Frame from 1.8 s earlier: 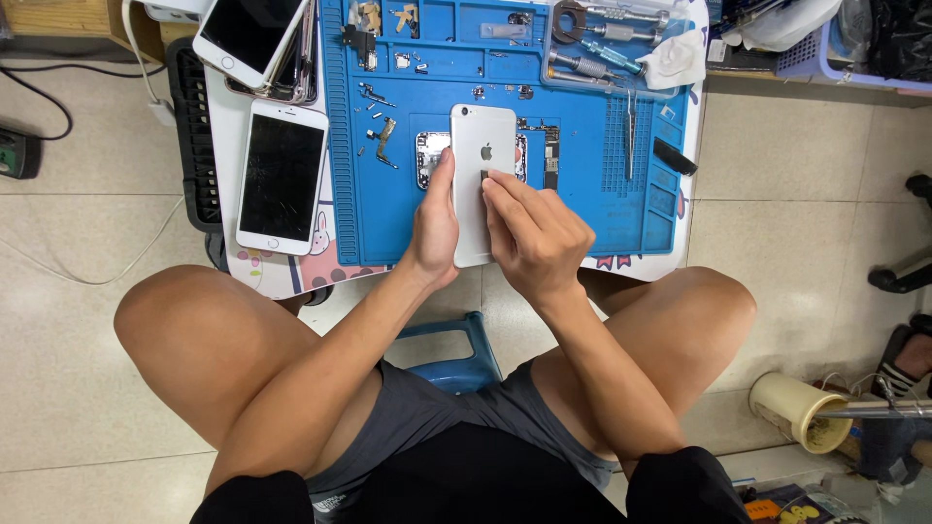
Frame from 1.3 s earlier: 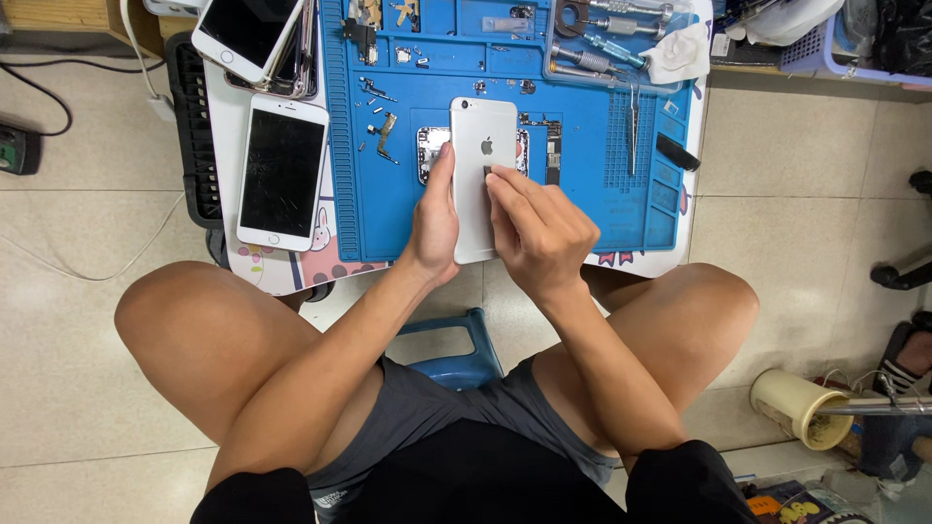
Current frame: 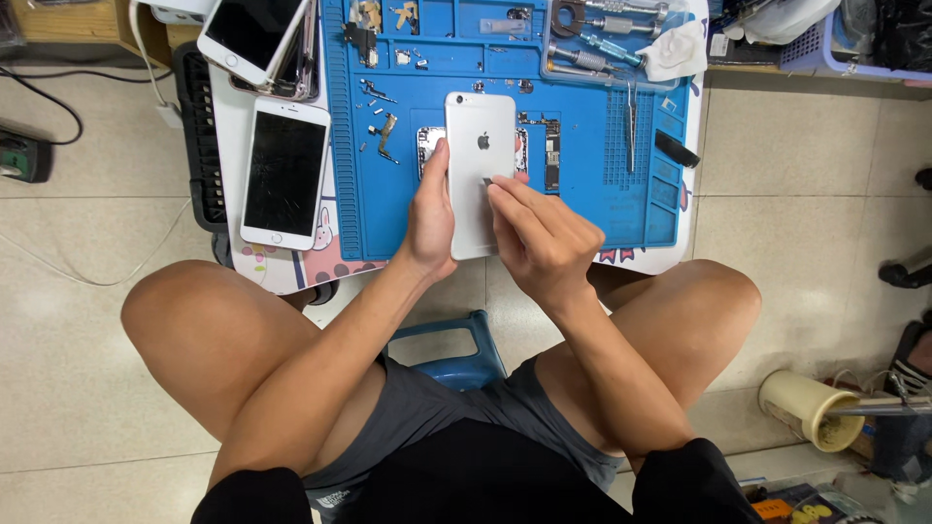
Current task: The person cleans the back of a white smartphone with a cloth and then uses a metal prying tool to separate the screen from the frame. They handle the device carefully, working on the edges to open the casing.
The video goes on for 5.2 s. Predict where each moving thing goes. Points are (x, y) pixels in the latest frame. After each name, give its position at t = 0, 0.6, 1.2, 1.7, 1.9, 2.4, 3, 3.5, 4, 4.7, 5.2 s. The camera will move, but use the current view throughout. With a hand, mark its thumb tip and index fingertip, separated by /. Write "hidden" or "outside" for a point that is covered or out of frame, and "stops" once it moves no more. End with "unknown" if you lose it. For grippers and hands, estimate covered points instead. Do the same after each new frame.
silver-backed white iPhone: (481, 175) (481, 176) (485, 182) (486, 181) (487, 182) (494, 190) (497, 192) (497, 194) (499, 198) (508, 208) (511, 212)
small flat metal prying blade: (486, 180) (480, 184) (479, 184) (477, 186) (477, 182) (481, 174) (473, 185) (478, 182) (490, 172) (498, 153) (499, 155)
left hand: (445, 137)/(509, 139) (445, 145)/(507, 142) (452, 153)/(511, 151) (453, 149)/(515, 153) (454, 149)/(518, 153) (463, 146)/(515, 152) (469, 158)/(526, 159) (467, 162)/(516, 164) (475, 161)/(517, 161) (480, 169)/(528, 174) (478, 176)/(522, 173)
right hand: (504, 196)/(488, 191) (496, 195)/(479, 193) (497, 197)/(479, 192) (493, 198)/(477, 193) (494, 195)/(478, 190) (499, 185)/(484, 184) (485, 197)/(473, 193) (488, 193)/(478, 190) (501, 186)/(491, 183) (508, 170)/(500, 162) (509, 172)/(499, 163)

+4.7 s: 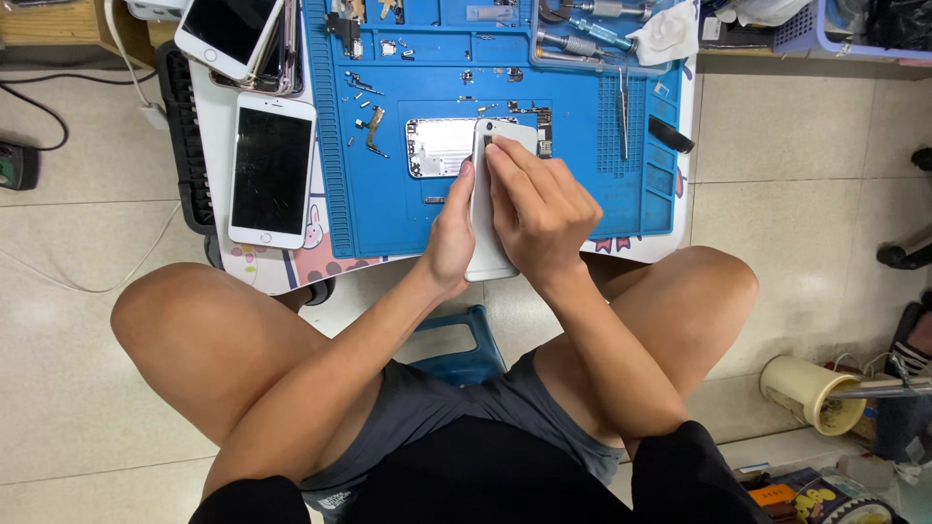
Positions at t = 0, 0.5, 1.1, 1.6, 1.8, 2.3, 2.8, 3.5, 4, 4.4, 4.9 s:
silver-backed white iPhone: (501, 198) (505, 202) (503, 204) (498, 201) (506, 197) (509, 206) (486, 171) (475, 165) (471, 170) stops
small flat metal prying blade: (488, 141) (489, 144) (508, 133) (513, 129) (496, 142) (495, 147) (471, 185) (454, 192) (454, 188) (454, 195) (452, 197)
left hand: (471, 159)/(520, 163) (469, 166)/(515, 163) (478, 170)/(520, 160) (474, 166)/(517, 153) (471, 165)/(512, 153) (485, 172)/(514, 152) (443, 139)/(505, 129) (444, 136)/(491, 116) (445, 142)/(477, 119) (445, 143)/(460, 112) (444, 144)/(454, 111)
right hand: (499, 159)/(490, 150) (499, 161)/(489, 152) (518, 149)/(507, 144) (522, 150)/(512, 139) (510, 162)/(496, 154) (508, 168)/(493, 160) (482, 200)/(473, 195) (467, 208)/(454, 203) (469, 207)/(450, 201) (471, 215)/(448, 210) (468, 218)/(451, 211)

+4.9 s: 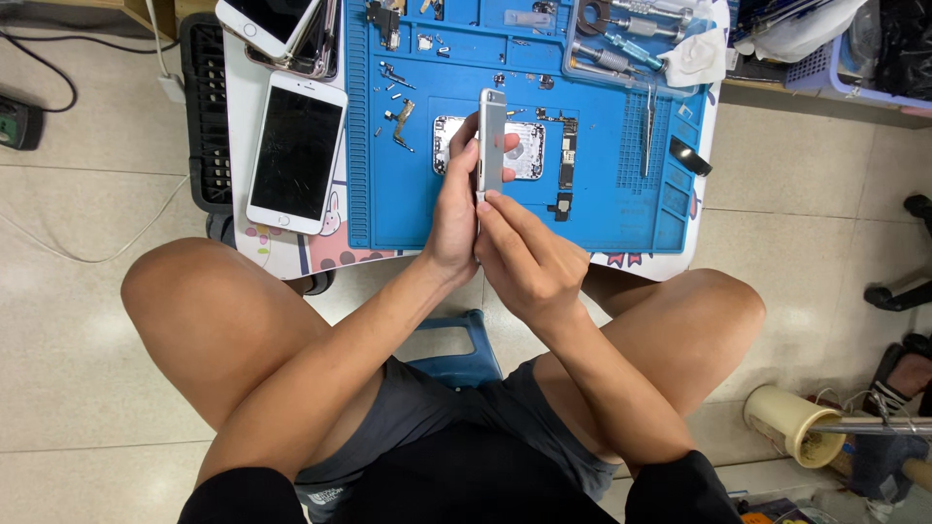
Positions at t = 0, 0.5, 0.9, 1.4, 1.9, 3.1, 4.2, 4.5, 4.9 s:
silver-backed white iPhone: (489, 172) (500, 167) (485, 151) (491, 161) (491, 165) (510, 180) (518, 191) (499, 167) (493, 163)
small flat metal prying blade: (481, 196) (508, 196) (485, 201) (480, 199) (481, 190) (492, 189) (529, 171) (536, 182) (496, 203)
left hand: (474, 144)/(483, 113) (459, 132)/(518, 113) (437, 111)/(519, 96) (451, 116)/(520, 109) (449, 121)/(512, 111) (472, 132)/(544, 135) (488, 136)/(553, 143) (476, 118)/(550, 119) (481, 123)/(545, 127)
right hand: (494, 219)/(478, 211) (522, 208)/(510, 205) (498, 213)/(491, 208) (493, 210)/(480, 207) (495, 204)/(480, 201) (502, 206)/(488, 198) (537, 187)/(528, 182) (549, 195)/(544, 188) (508, 217)/(491, 223)

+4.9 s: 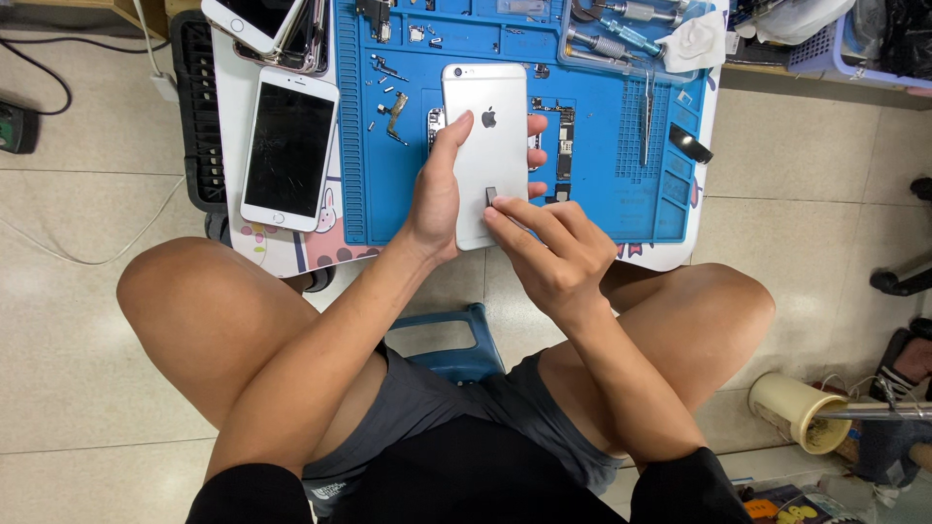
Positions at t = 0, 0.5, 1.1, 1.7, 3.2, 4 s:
left hand: (474, 114)/(540, 116) (470, 117)/(539, 123) (472, 117)/(537, 119) (466, 118)/(538, 124) (454, 112)/(536, 118) (467, 125)/(534, 127)
right hand: (504, 209)/(486, 216) (505, 205)/(490, 210) (510, 210)/(491, 217) (503, 211)/(486, 221) (518, 212)/(498, 217) (525, 202)/(498, 211)

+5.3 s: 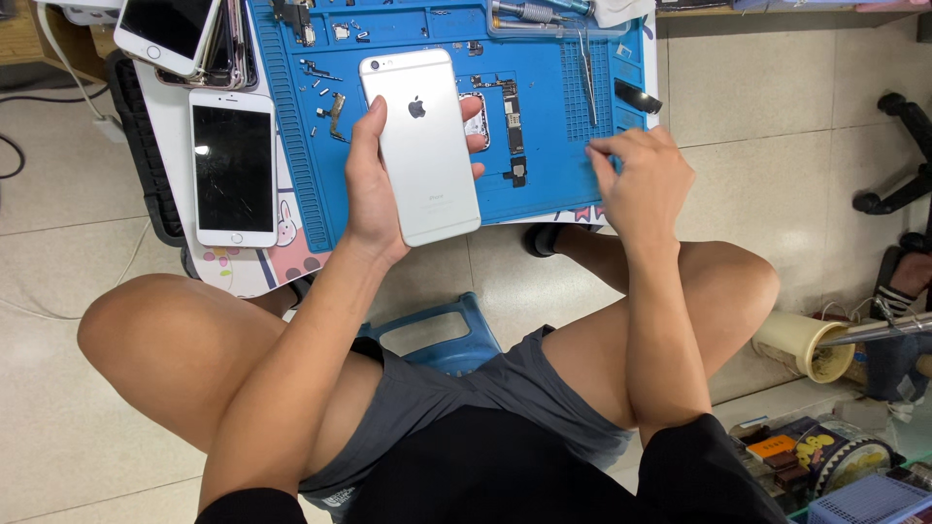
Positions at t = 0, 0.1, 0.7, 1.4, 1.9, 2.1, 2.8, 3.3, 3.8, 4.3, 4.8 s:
silver-backed white iPhone: (422, 147) (421, 147) (401, 136) (363, 170) (364, 171) (365, 169) (376, 171) (381, 172) (388, 177) (360, 150) (342, 147)
small flat metal prying blade: (590, 147) (577, 177) (558, 208) (438, 206) (430, 196) (432, 198) (433, 187) (435, 189) (437, 188) (444, 195) (439, 198)
left hand: (379, 104)/(452, 85) (379, 102)/(450, 85) (347, 98)/(412, 66) (314, 125)/(393, 96) (321, 136)/(391, 97) (319, 132)/(393, 95) (329, 130)/(406, 101) (337, 133)/(401, 100) (350, 136)/(421, 109) (303, 104)/(380, 71) (276, 103)/(364, 59)
right hand: (595, 149)/(593, 147) (582, 175)/(581, 177) (562, 197)/(565, 201) (454, 212)/(447, 213) (442, 206)/(438, 208) (445, 209)/(439, 208) (443, 197)/(439, 199) (447, 197)/(443, 201) (448, 199)/(444, 203) (457, 200)/(453, 206) (450, 206)/(443, 210)

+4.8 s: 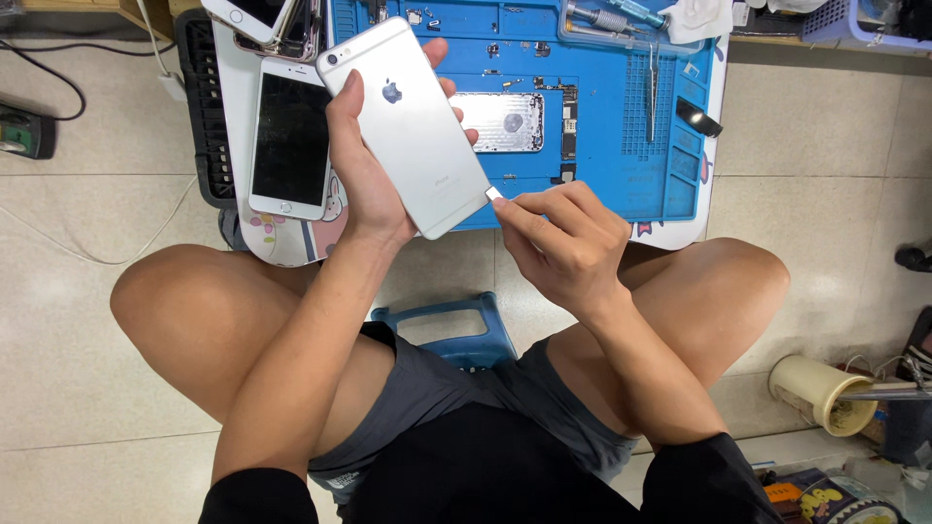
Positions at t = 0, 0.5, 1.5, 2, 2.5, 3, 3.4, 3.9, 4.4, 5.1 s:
silver-backed white iPhone: (408, 131) (410, 134) (435, 141) (443, 153) (446, 151) (467, 168) (485, 183) (501, 197) (509, 209) (465, 149)
small flat metal prying blade: (494, 194) (493, 194) (495, 184) (497, 178) (502, 184) (509, 175) (519, 171) (531, 159) (554, 132) (603, 116)
left hand: (355, 79)/(442, 46) (358, 87)/(442, 53) (393, 93)/(476, 68) (411, 105)/(490, 83) (416, 105)/(492, 80) (440, 117)/(511, 97) (465, 137)/(521, 118) (496, 151)/(546, 135) (513, 163)/(551, 152) (412, 92)/(489, 87)
right hand: (503, 204)/(497, 206) (504, 206)/(495, 210) (512, 194)/(501, 198) (507, 190)/(500, 192) (511, 195)/(506, 195) (524, 187)/(507, 194) (531, 185)/(516, 188) (538, 175)/(529, 177) (559, 148)/(553, 144) (597, 141)/(604, 125)

